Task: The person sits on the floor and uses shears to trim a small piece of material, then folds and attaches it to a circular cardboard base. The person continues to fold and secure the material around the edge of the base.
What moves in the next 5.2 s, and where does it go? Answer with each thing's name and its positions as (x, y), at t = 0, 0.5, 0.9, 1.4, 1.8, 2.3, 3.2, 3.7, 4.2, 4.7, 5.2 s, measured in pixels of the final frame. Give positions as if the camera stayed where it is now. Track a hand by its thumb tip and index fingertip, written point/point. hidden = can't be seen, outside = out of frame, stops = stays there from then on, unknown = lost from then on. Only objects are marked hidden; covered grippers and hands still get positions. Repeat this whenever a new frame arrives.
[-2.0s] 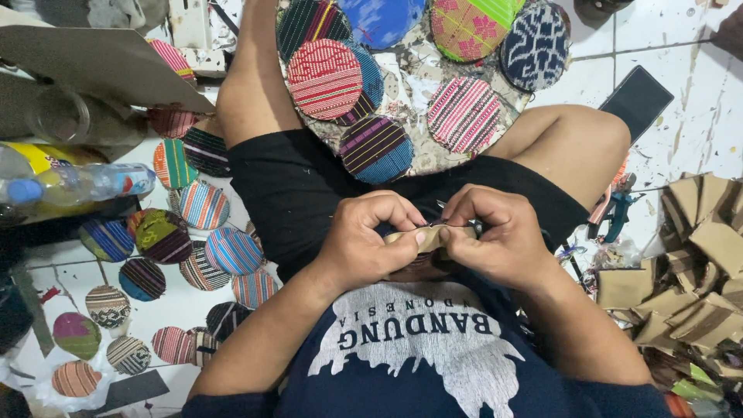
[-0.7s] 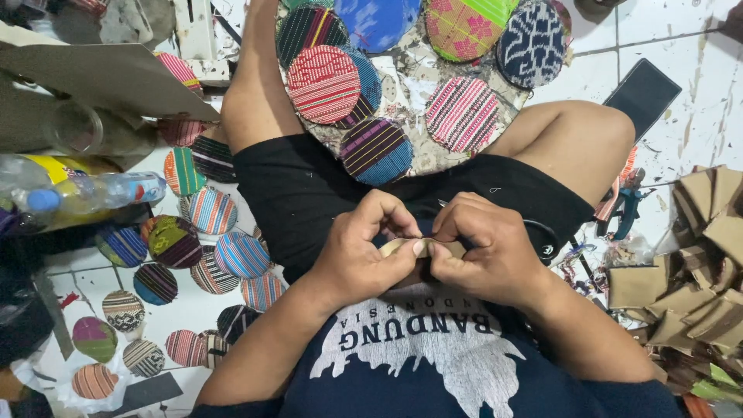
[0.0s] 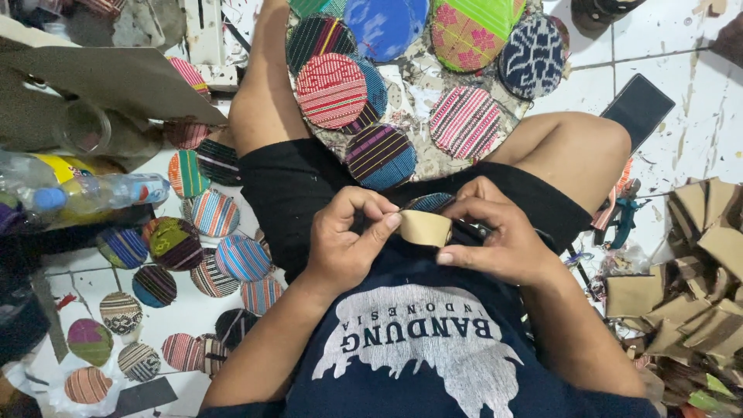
round tan and striped fabric pouch: (425, 225) (413, 221) (420, 216) (400, 240) (415, 236) (421, 239) (431, 245) (428, 244) (429, 246) stops
left hand: (397, 215)/(378, 223) (378, 201)/(371, 188) (372, 199)/(388, 189) (410, 223)/(419, 211) (406, 222)/(411, 207) (408, 231)/(410, 214) (408, 253)/(410, 241) (413, 239)/(408, 225) (414, 234)/(408, 229) (417, 229)/(411, 231) (421, 237)/(411, 240)
right hand: (438, 256)/(443, 224) (451, 263)/(431, 206) (437, 225)/(420, 182) (412, 264)/(392, 208) (456, 239)/(456, 222) (444, 259)/(458, 236) (455, 234)/(459, 234) (444, 228)/(450, 229) (445, 227)/(453, 232) (443, 228)/(451, 231) (442, 234)/(454, 240)

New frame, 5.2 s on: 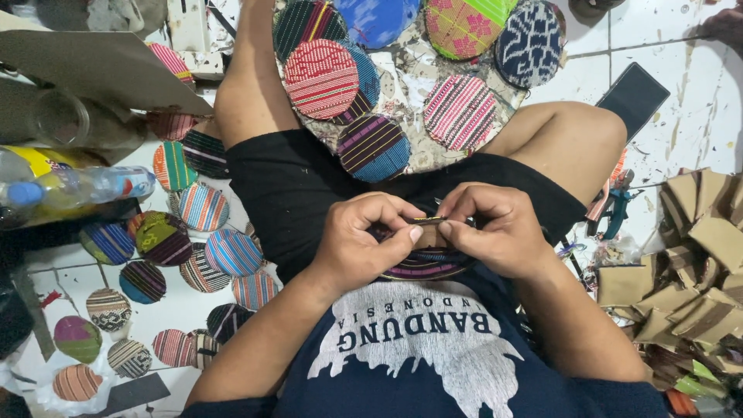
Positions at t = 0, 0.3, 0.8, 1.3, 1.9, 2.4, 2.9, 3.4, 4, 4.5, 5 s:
round tan and striped fabric pouch: (427, 245) (429, 245) (427, 247) (424, 249) (425, 245) (393, 195) (410, 195) (397, 233) (400, 236) stops
left hand: (418, 231)/(408, 234) (419, 231)/(409, 234) (418, 232)/(404, 237) (417, 238)/(401, 227) (421, 231)/(398, 241) (399, 213)/(385, 235) (424, 231)/(415, 200) (358, 195)/(388, 171) (370, 201)/(388, 192) (375, 194)/(386, 200) (364, 210)/(370, 200)
right hand: (439, 228)/(452, 234) (438, 228)/(452, 236) (438, 228)/(448, 237) (433, 233)/(446, 242) (432, 235)/(441, 243) (448, 206)/(446, 183) (440, 195)/(440, 155) (435, 217)/(419, 159) (433, 202)/(417, 192) (407, 230)/(409, 216) (408, 222)/(404, 215)

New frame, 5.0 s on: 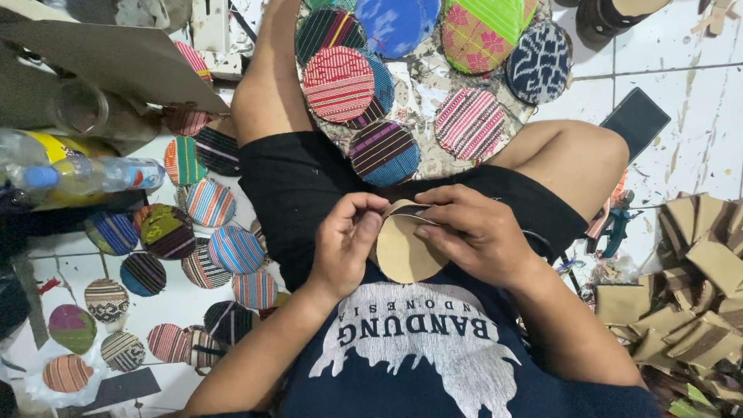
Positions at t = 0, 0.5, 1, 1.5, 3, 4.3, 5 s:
left hand: (377, 212)/(382, 203) (392, 229)/(384, 225) (397, 233)/(386, 233) (400, 230)/(393, 224) (399, 222)/(394, 223) (391, 226)/(385, 226) (399, 224)/(397, 213)

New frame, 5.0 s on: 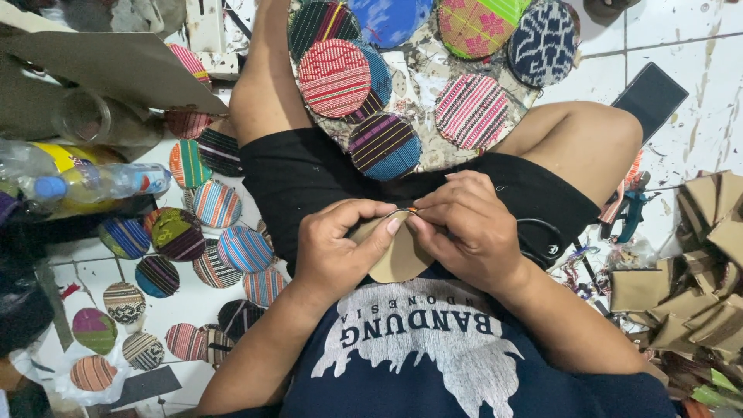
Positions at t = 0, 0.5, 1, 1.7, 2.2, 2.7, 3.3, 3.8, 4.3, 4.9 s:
round tan and striped fabric pouch: (401, 245) (397, 244) (399, 239) (403, 245) (401, 245) (401, 247) (404, 246) (406, 247) (407, 249) (411, 256)
left hand: (394, 220)/(392, 210) (386, 222)/(384, 214) (397, 232)/(391, 204) (386, 223)/(382, 221) (383, 225)/(381, 221) (390, 229)/(375, 226) (391, 228)/(376, 228) (397, 232)/(382, 228) (400, 229)/(385, 228) (410, 237)/(395, 237)
right hand: (412, 220)/(414, 216) (409, 226)/(419, 219) (415, 222)/(423, 218) (416, 232)/(420, 214) (419, 223)/(417, 212) (418, 233)/(423, 205) (426, 229)/(428, 216) (430, 226)/(428, 225) (423, 227)/(420, 216) (421, 237)/(419, 216)

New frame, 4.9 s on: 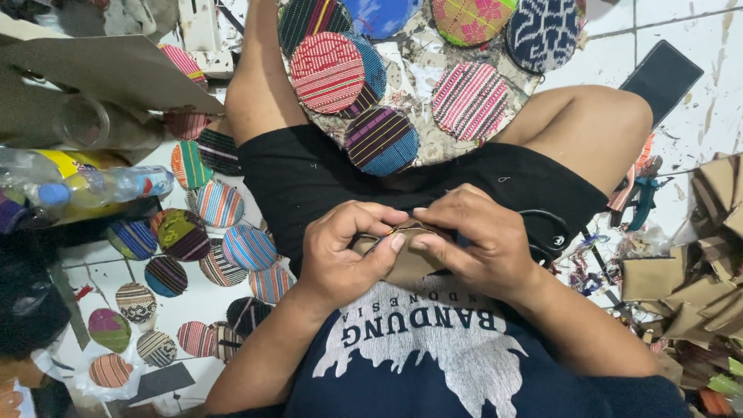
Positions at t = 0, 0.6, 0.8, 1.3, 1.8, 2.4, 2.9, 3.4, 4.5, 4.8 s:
round tan and striped fabric pouch: (405, 255) (409, 262) (408, 262) (412, 254) (413, 246) (414, 242) (411, 242) (414, 246) (401, 247) (402, 249)
left hand: (403, 236)/(388, 236) (403, 244)/(388, 245) (410, 251)/(394, 248) (406, 262)/(399, 259) (402, 261)/(397, 258) (413, 266)/(408, 265) (414, 268)/(412, 262) (418, 265)/(411, 256) (394, 246)/(390, 209) (401, 233)/(399, 213)
right hand: (415, 236)/(412, 215) (418, 242)/(416, 234) (420, 246)/(415, 236) (420, 256)/(412, 240) (423, 254)/(413, 244) (419, 260)/(416, 258) (419, 271)/(413, 259) (413, 272)/(409, 257) (422, 215)/(414, 208) (416, 215)/(408, 209)

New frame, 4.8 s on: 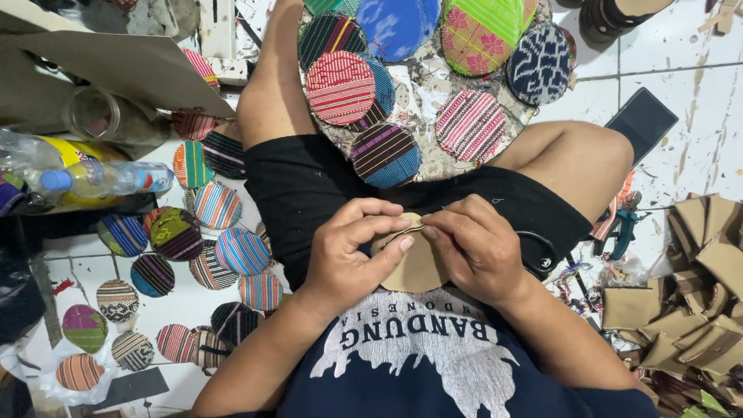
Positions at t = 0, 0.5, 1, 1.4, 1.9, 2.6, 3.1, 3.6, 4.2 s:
round tan and striped fabric pouch: (412, 254) (425, 222) (376, 233) (398, 261) (395, 277) (390, 269) (391, 272) (393, 281) (400, 271)
left hand: (412, 239)/(411, 220) (365, 210)/(384, 184) (337, 203)/(354, 165) (362, 226)/(384, 196) (374, 229)/(392, 209) (365, 231)/(387, 207) (385, 258)/(391, 231) (390, 246)/(396, 245) (374, 243)/(403, 245)
right hand: (428, 223)/(420, 216) (460, 184)/(448, 175) (417, 239)/(419, 240) (420, 242)/(422, 189) (410, 255)/(402, 251) (423, 253)/(423, 235) (416, 265)/(421, 236) (414, 260)/(409, 247) (425, 246)/(425, 220)

